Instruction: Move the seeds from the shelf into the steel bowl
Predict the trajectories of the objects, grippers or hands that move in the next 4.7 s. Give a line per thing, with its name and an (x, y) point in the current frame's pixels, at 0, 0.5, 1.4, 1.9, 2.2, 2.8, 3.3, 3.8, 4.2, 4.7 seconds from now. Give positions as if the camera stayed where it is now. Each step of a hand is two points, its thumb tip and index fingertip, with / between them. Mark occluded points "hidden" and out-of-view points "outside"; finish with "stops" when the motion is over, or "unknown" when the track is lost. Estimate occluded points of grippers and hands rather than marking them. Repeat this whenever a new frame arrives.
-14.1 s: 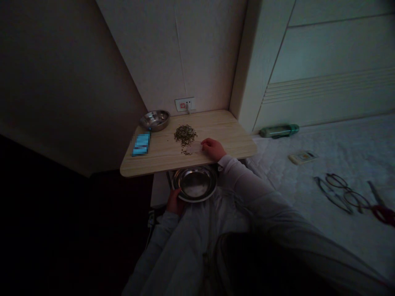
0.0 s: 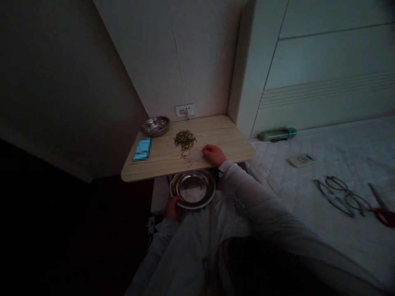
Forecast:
left hand: (185, 202)/(182, 198) (181, 195)/(180, 191) (182, 198)/(177, 196) (179, 195)/(178, 190) (179, 195)/(177, 186) (185, 196)/(186, 189) (183, 194)/(183, 189) unknown

